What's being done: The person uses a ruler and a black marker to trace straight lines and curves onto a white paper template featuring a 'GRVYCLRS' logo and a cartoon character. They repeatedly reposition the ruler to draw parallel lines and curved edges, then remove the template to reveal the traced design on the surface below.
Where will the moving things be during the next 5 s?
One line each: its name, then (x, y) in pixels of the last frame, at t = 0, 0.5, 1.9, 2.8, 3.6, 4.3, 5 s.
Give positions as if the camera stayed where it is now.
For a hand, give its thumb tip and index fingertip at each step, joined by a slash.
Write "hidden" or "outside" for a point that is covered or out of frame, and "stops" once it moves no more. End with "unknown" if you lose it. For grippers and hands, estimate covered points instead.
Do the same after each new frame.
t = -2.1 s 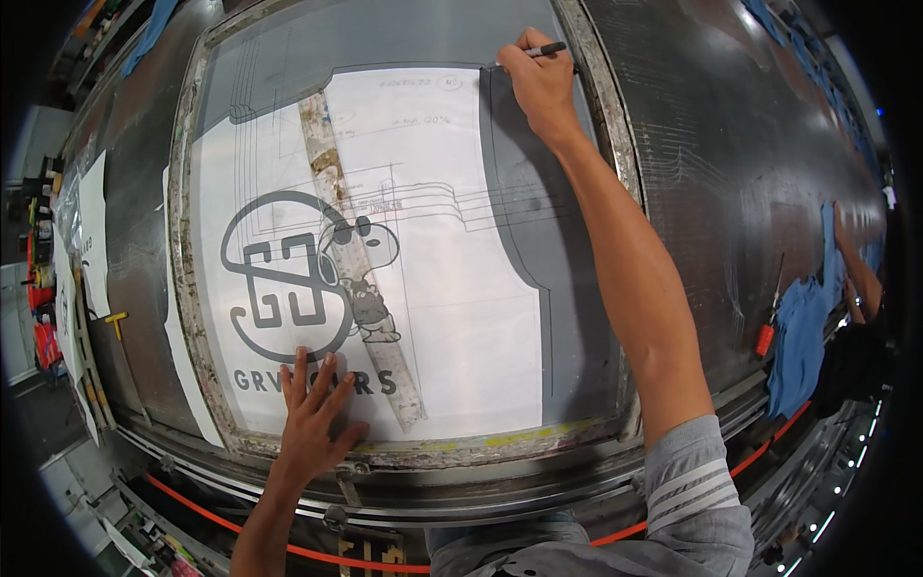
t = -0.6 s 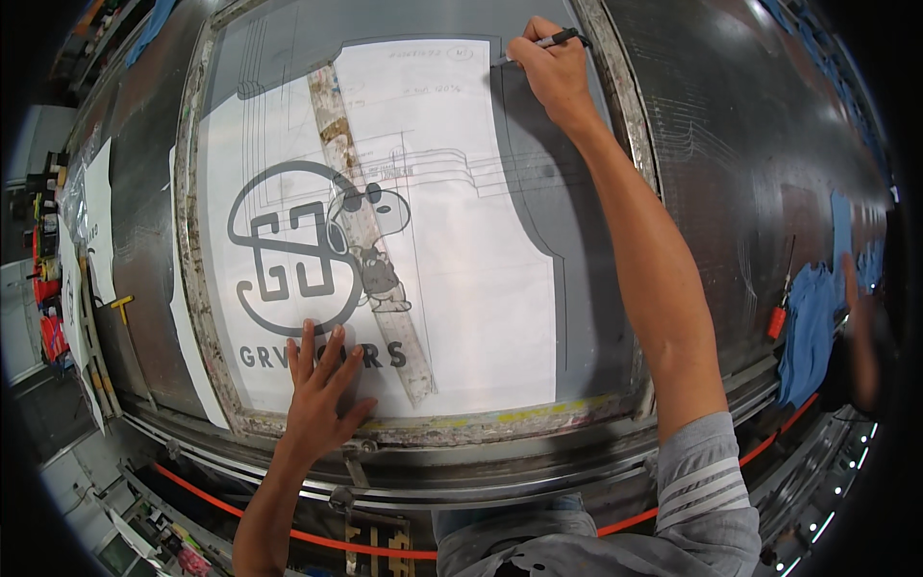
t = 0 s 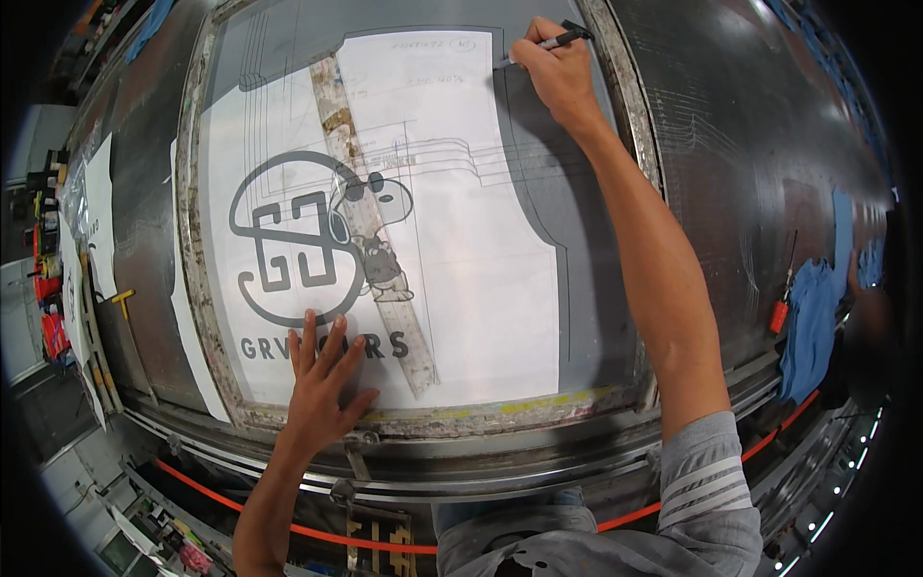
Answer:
black marker: (548, 45) (546, 62) (559, 114) (567, 153) (578, 179) stops
right hand: (517, 48)/(530, 59) (519, 64)/(534, 75) (528, 120)/(547, 130) (540, 161)/(553, 166) (553, 191)/(570, 194) (555, 203)/(579, 199) (560, 202)/(581, 200)

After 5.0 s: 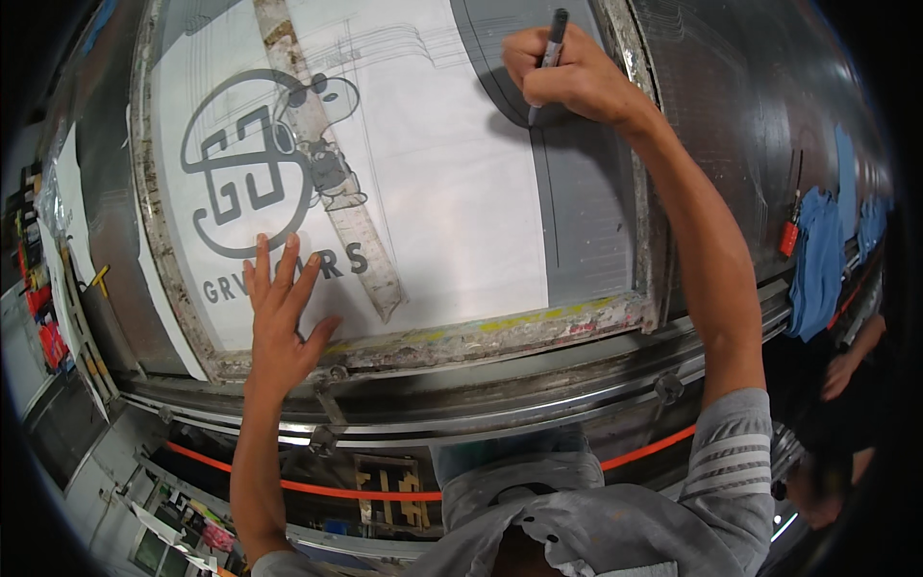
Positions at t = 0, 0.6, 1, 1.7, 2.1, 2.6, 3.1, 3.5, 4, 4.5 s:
black marker: (549, 61) (679, 355) (703, 356) (627, 448) (598, 480) outside outside outside (570, 256) (368, 151)
black marker cap: hidden outside outside hidden hidden (158, 282) outside outside hidden hidden
long clear ruler: (322, 143) (322, 143) (322, 143) (322, 143) (322, 143) (322, 143) (322, 143) (322, 143) (322, 143) (316, 98)
left hand: (331, 318)/(323, 258) (340, 258)/(322, 226) (406, 229)/(365, 181) outside outside (281, 157)/(332, 122) (291, 446)/(256, 392) (457, 553)/(460, 529) (437, 376)/(445, 363) (318, 396)/(320, 385)
right hand: (530, 84)/(553, 80) (682, 335)/(661, 327) (686, 327)/(670, 313) (616, 416)/(611, 411) (599, 457)/(598, 447) outside outside outside (524, 257)/(500, 255) (350, 195)/(386, 143)

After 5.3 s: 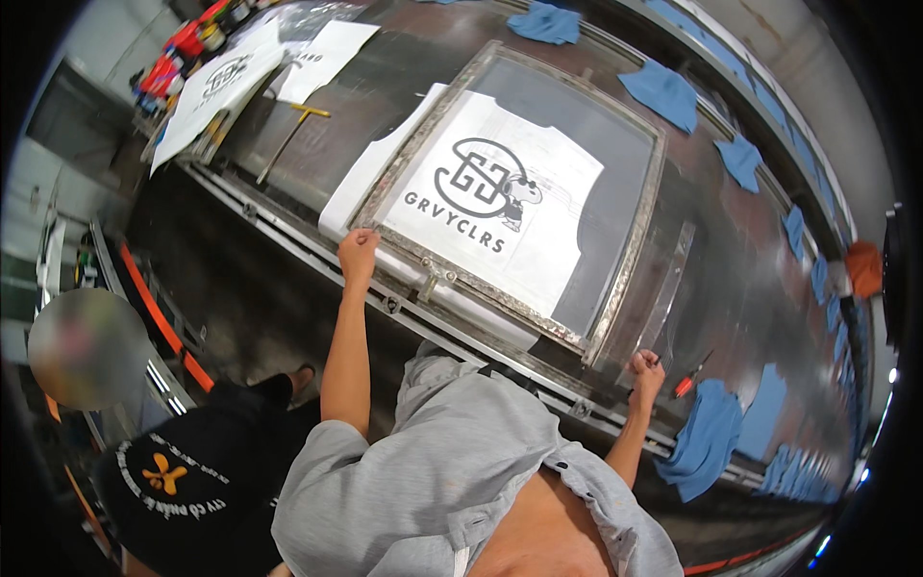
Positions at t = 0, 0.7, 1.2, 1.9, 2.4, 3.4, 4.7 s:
black marker: (649, 364) (643, 380) (642, 362) (638, 333) (699, 400) hidden hidden
metal-framed mesh printing screen: (528, 196) (528, 196) (528, 196) (544, 214) (628, 297) (653, 304) (672, 285)
long clear ruler: (662, 306) (662, 329) (660, 336) (665, 354) (665, 354) hidden hidden
left hand: (375, 233)/(368, 232) (362, 215)/(340, 204) (353, 215)/(340, 207) (377, 191)/(368, 212) (487, 280)/(477, 293) (539, 321)/(529, 337) (339, 202)/(330, 212)
right hand: (635, 351)/(636, 350) (633, 379)/(641, 381) (623, 379)/(638, 385) (622, 321)/(633, 335) (690, 390)/(692, 400) (730, 409)/(726, 418) (557, 322)/(551, 330)

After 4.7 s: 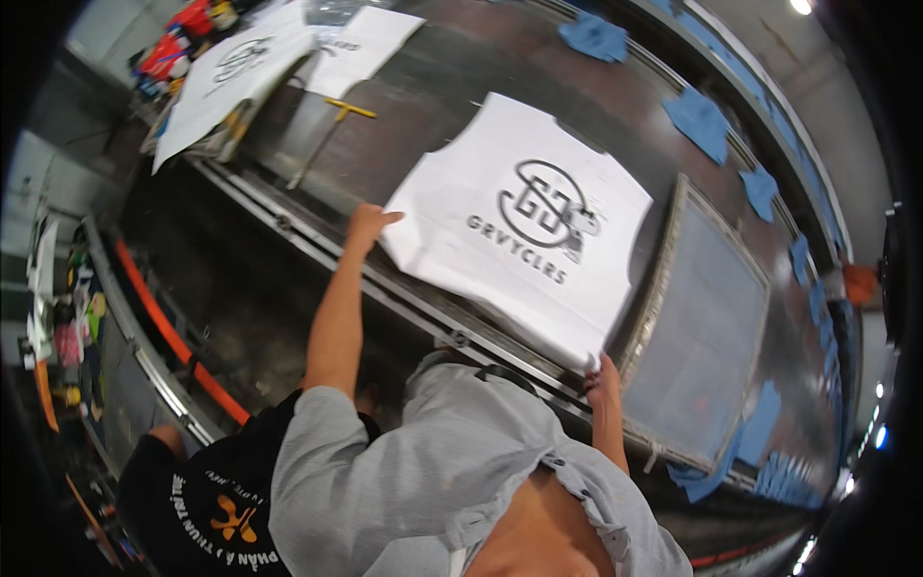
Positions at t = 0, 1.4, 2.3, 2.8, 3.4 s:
black marker: hidden (647, 360) (639, 372) (640, 355) (673, 339)
white GRVYCLRS paper template: (532, 219) (525, 221) (517, 236) (522, 228) (531, 217)
left hand: (384, 215)/(372, 224) (373, 202)/(375, 205) (378, 204)/(381, 207) (372, 210)/(380, 212) (367, 205)/(375, 207)
right hand: (593, 347)/(586, 353) (647, 330)/(647, 339) (629, 349)/(621, 360) (629, 336)/(618, 337) (656, 327)/(642, 328)

